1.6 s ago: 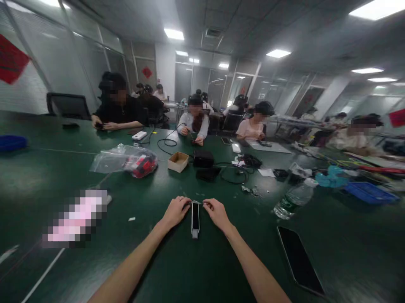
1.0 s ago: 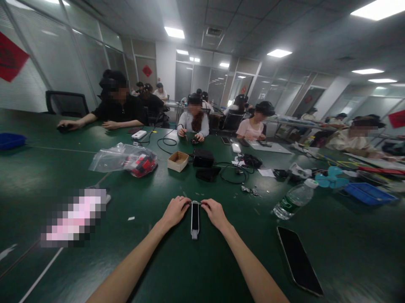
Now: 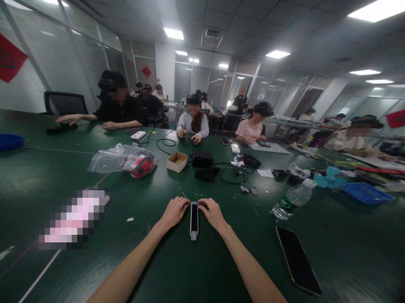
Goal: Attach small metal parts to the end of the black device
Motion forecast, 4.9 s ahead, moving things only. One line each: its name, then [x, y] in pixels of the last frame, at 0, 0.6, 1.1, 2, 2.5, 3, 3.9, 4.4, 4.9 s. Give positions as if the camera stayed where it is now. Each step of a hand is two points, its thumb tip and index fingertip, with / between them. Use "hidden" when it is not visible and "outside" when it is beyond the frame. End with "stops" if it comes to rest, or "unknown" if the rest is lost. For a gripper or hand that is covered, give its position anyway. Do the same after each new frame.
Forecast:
small metal part: hidden hidden hidden hidden hidden hidden hidden [251, 193] [203, 197]
right hand: [200, 206]/[197, 203] [200, 206]/[197, 202] [202, 207]/[203, 199] [238, 192]/[236, 193] [254, 193]/[253, 192] [254, 195]/[253, 196] [254, 196]/[255, 198] [255, 194]/[253, 195] [205, 198]/[201, 196]

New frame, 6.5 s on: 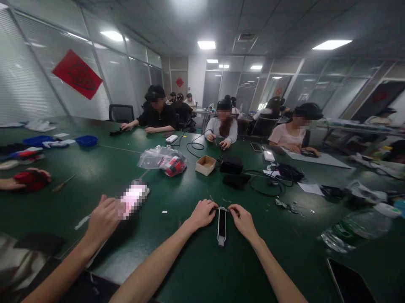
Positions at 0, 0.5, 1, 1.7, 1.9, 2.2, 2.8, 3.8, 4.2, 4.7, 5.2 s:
right hand: [231, 209]/[228, 209] [232, 211]/[229, 211] [232, 210]/[229, 210] [230, 211]/[227, 208] [229, 211]/[226, 208] [229, 210]/[227, 207] [277, 208]/[277, 204] [286, 210]/[287, 210] [287, 210]/[292, 207] [288, 212]/[287, 207] [283, 211]/[280, 208]

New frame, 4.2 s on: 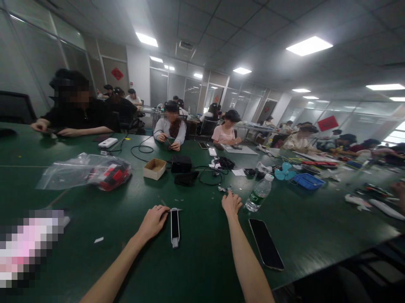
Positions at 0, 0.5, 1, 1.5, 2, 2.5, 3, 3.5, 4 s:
small metal part: hidden hidden hidden [220, 193] [187, 205] [182, 210] stops
right hand: [226, 196]/[229, 192] [227, 197]/[226, 194] [224, 198]/[222, 196] [221, 196]/[219, 195] [189, 206]/[185, 205] [184, 211]/[182, 210] stops

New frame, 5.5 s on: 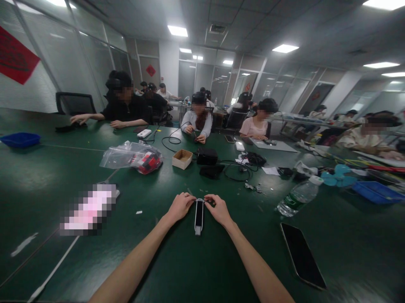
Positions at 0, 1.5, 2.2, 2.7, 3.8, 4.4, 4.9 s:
right hand: [206, 203]/[204, 198] [206, 203]/[204, 197] [207, 203]/[205, 197] [207, 203]/[205, 197] [252, 190]/[253, 186] [250, 187]/[250, 185] [245, 191]/[243, 191]

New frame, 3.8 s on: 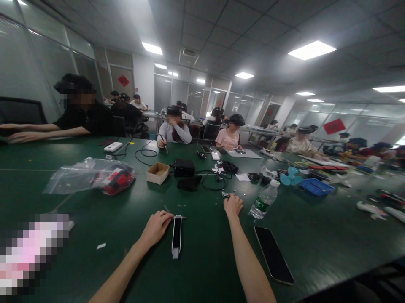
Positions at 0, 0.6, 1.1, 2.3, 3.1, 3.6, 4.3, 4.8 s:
small metal part: hidden hidden hidden [198, 208] [185, 217] [185, 217] stops
right hand: [229, 199]/[230, 195] [227, 197]/[227, 194] [223, 201]/[221, 202] [200, 208]/[197, 208] [188, 219]/[184, 218] [187, 219]/[185, 217] [184, 220]/[184, 217] [182, 220]/[183, 218]

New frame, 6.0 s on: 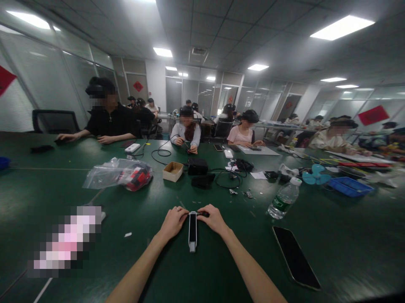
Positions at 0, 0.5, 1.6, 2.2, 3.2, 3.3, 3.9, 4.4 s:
small metal part: hidden hidden hidden hidden [207, 204] [205, 208] [200, 213] [199, 213]
right hand: [197, 217]/[197, 213] [200, 216]/[198, 213] [225, 201]/[223, 198] [253, 198]/[255, 198] [208, 206]/[205, 205] [206, 210]/[203, 209] [203, 215]/[199, 212] [201, 214]/[199, 212]

